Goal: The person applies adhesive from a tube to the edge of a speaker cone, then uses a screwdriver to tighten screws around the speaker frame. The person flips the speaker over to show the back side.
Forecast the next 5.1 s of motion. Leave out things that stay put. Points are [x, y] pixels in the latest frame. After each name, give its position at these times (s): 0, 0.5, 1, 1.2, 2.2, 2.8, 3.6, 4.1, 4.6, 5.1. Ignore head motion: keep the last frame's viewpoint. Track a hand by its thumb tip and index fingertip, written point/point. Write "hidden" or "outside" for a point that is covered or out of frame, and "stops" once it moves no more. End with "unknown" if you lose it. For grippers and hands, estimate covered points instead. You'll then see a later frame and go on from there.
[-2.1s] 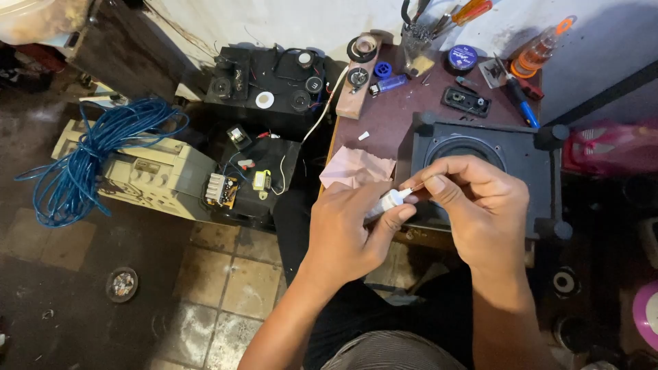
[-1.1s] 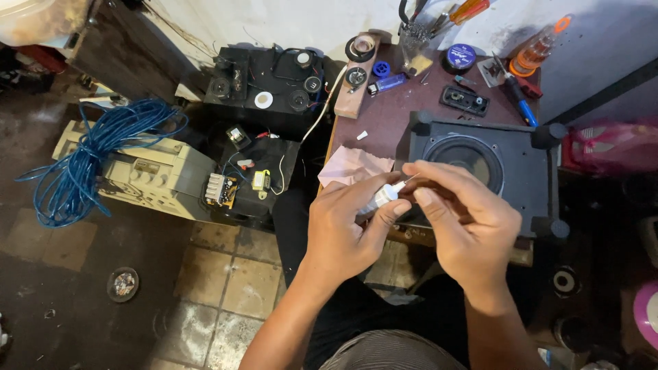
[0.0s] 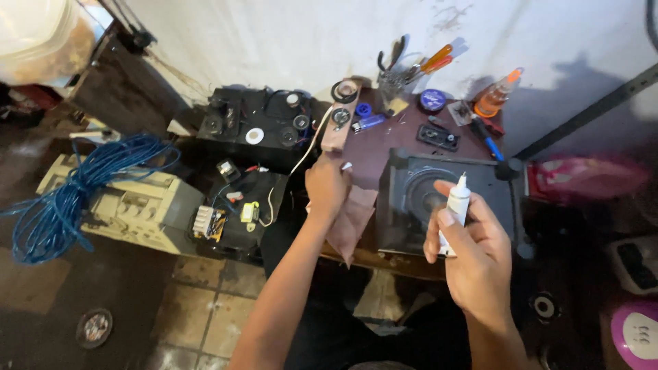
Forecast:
white glue tube: [454, 214] [449, 212] [432, 221] [433, 226] [406, 265] [354, 200] [361, 159] stops
small white tube cap: [347, 165] [370, 161] [417, 205] [414, 211] [399, 246] [324, 167] [341, 169] stops
left hand: [345, 171]/[344, 169] [367, 163]/[374, 159] [411, 198]/[426, 195] [400, 198]/[436, 213] [399, 236]/[412, 245] [327, 169]/[339, 173] [333, 158]/[324, 153] [335, 157]/[325, 153] [327, 158]/[319, 155] [329, 158]/[320, 152]
right hand: [444, 213]/[436, 187] [440, 216]/[434, 187] [422, 230]/[419, 197] [421, 231]/[413, 197] [388, 272]/[368, 266] [363, 316]/[350, 276] [250, 321]/[242, 309] unknown

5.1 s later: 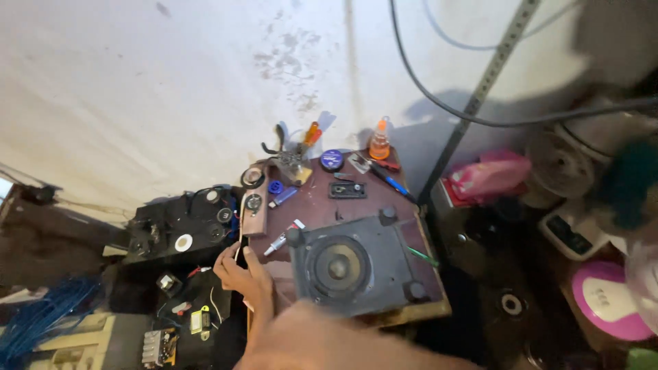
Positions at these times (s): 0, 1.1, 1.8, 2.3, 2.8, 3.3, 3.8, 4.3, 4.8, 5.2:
black speaker box: [352, 265] [347, 251] [358, 259] stops
small screw: hidden hidden hidden hidden hidden hidden hidden hidden [343, 274] [351, 234]
left hand: [245, 248]/[237, 244] [301, 261]/[306, 230] [269, 249]/[282, 229] [243, 199]/[247, 194] [244, 198]/[247, 201] [244, 196]/[247, 194] [239, 189]/[241, 189] [286, 247]/[281, 244] [346, 278]/[343, 275] [312, 277]/[300, 248]
right hand: [284, 361]/[256, 339] [387, 294]/[369, 231] [391, 290]/[367, 232] [395, 288]/[374, 232] [395, 291]/[372, 233] [391, 289]/[370, 233] [382, 286]/[364, 232] [367, 255]/[365, 222] [353, 288]/[349, 275] [362, 239]/[356, 232]

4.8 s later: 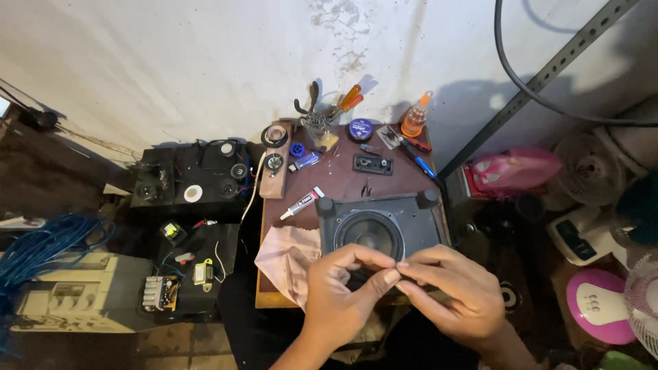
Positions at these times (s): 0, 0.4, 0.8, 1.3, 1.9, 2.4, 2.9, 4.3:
red-handled screwdriver: [417, 144] [417, 144] [417, 144] [417, 144] [417, 144] [417, 144] [423, 144] [418, 203]
small screw: [398, 267] [399, 221] [388, 214] [387, 213] [387, 212] [392, 214] [392, 214] hidden
left hand: [397, 270]/[392, 266] [353, 262]/[343, 230] [363, 283]/[336, 230] [362, 284]/[335, 231] [361, 284]/[335, 232] [361, 280]/[336, 231] [365, 274]/[339, 227] [383, 215]/[386, 212]
right hand: [401, 281]/[399, 268] [406, 227]/[400, 219] [402, 213]/[389, 212] [397, 215]/[389, 211] [392, 217]/[387, 209] [431, 153]/[429, 147] [421, 149]/[414, 140] [429, 202]/[420, 189]

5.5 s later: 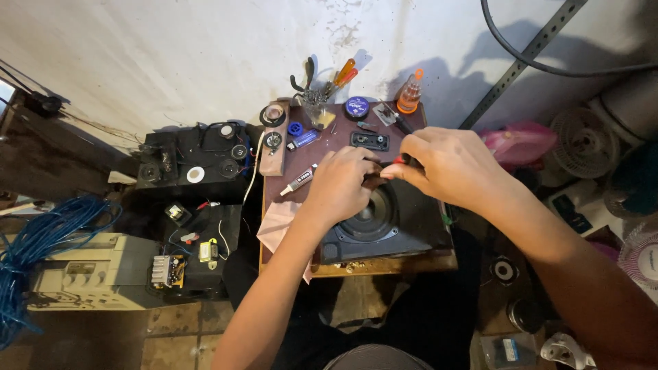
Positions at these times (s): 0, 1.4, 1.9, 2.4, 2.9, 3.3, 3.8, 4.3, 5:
left hand: [377, 181]/[377, 179] [339, 166]/[352, 141] [330, 217]/[309, 168] [331, 214]/[309, 168] [325, 215]/[306, 172] [309, 200]/[304, 170] [263, 144]/[262, 157] [265, 145]/[260, 153] [265, 145]/[263, 145]
right hand: [392, 173]/[406, 159] [382, 179]/[394, 170] [382, 173]/[399, 171] [385, 174]/[398, 173] [387, 179]/[401, 172] [391, 184]/[397, 180] stops

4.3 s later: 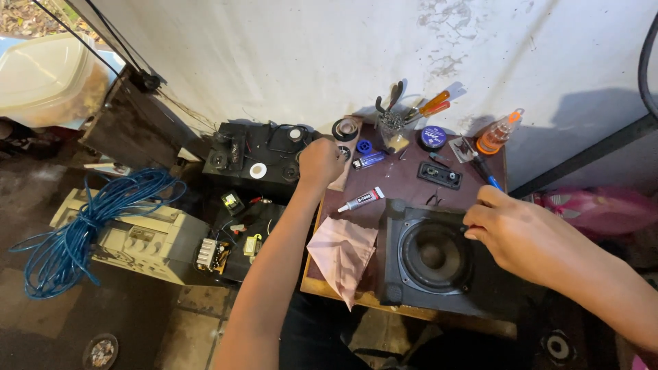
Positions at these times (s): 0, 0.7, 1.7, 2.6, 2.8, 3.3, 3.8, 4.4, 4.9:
red-handled screwdriver: hidden hidden [480, 221] [470, 274] [469, 275] [473, 277] [450, 268] [434, 266] [424, 265]
left hand: [333, 157]/[327, 165] [332, 157]/[330, 156] [357, 150]/[357, 154] [400, 252]/[401, 238] [405, 254]/[405, 239] [411, 260]/[410, 244] [424, 275]/[427, 268] [414, 283]/[412, 278] [416, 286]/[411, 278]
right hand: [471, 234]/[476, 233] [472, 234]/[476, 233] [481, 229]/[466, 213] [450, 278]/[461, 267] [450, 277]/[459, 266] [457, 281]/[464, 269] [442, 275]/[441, 265] [411, 272]/[420, 274] [416, 273]/[418, 268]

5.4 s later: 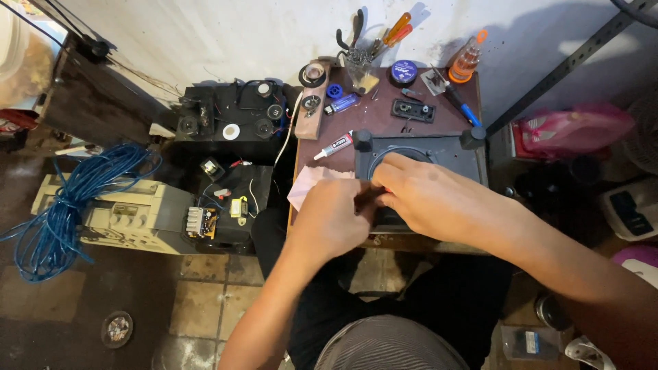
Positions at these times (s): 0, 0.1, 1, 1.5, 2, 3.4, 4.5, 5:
red-handled screwdriver: [385, 192] [384, 192] [373, 201] [379, 195] [377, 190] hidden hidden hidden
left hand: [372, 205]/[370, 207] [365, 203]/[371, 205] [377, 208]/[377, 209] [378, 201]/[386, 195] [379, 196]/[393, 190] [365, 182]/[351, 129] [304, 119]/[310, 104] [303, 96]/[314, 97]
right hand: [385, 198]/[380, 192] [385, 198]/[380, 192] [396, 206]/[366, 198] [391, 196]/[368, 182] [376, 205]/[387, 183] [366, 203]/[383, 197] [380, 214]/[396, 211] [392, 218]/[397, 211]

